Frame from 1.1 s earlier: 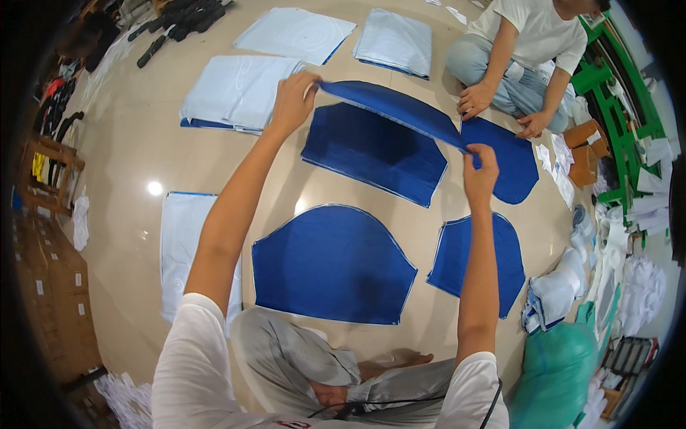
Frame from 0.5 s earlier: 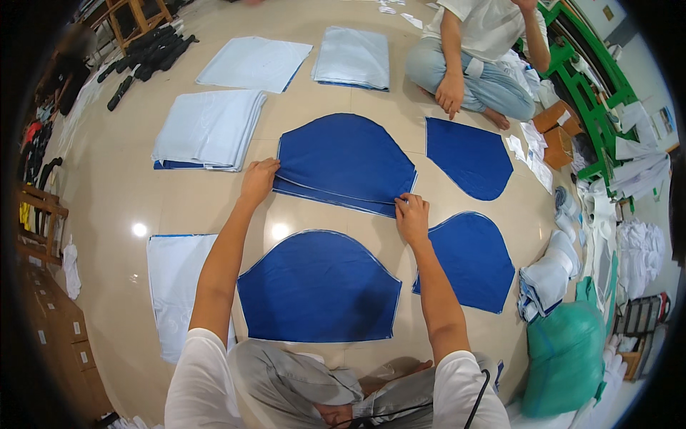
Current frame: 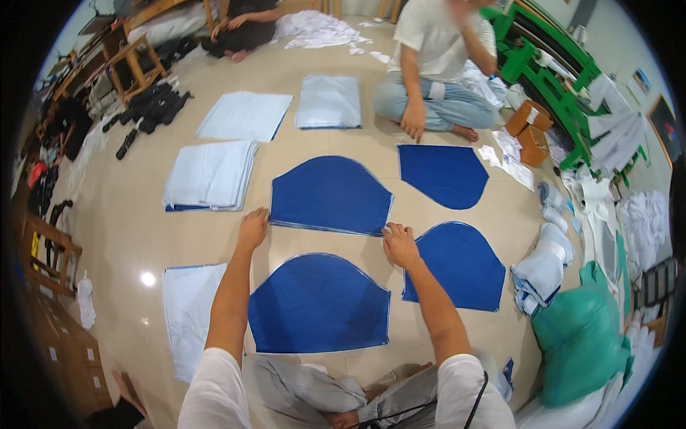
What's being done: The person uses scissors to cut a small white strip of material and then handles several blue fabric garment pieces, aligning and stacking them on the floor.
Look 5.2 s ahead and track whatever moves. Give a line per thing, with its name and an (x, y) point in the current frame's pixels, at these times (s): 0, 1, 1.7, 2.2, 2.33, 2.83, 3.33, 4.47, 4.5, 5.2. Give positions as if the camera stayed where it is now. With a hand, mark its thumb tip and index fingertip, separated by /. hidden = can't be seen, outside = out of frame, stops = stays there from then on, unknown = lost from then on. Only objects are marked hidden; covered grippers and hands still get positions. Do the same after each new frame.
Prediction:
blue and white fabric scrap: hidden (480, 384) (466, 397) (353, 400) (351, 393) (346, 389) (355, 393) (372, 396) (372, 395) (398, 413)
left hand: (260, 222)/(263, 210) (230, 320)/(229, 321) (422, 414)/(425, 395) (333, 397)/(333, 389) (325, 388)/(330, 381) (320, 384)/(322, 378) (350, 395)/(348, 381) (343, 383)/(344, 384) (340, 384)/(342, 384) (351, 400)/(351, 394)
right hand: (387, 241)/(386, 230) (479, 389)/(489, 385) (434, 421)/(430, 416) (493, 322)/(483, 347) (470, 335)/(464, 357) (477, 297)/(471, 321) (362, 380)/(356, 376) (374, 407)/(383, 388) (374, 405)/(380, 386) (440, 379)/(430, 377)

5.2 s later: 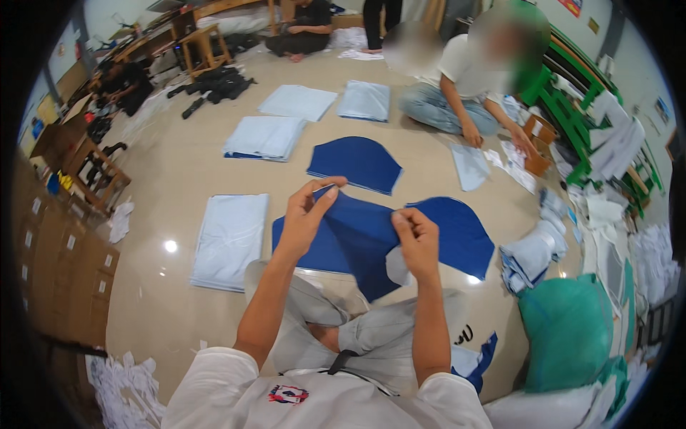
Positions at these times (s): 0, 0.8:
left hand: (333, 189)/(334, 198) (335, 214)/(334, 205)
right hand: (394, 217)/(389, 221) (423, 188)/(416, 193)

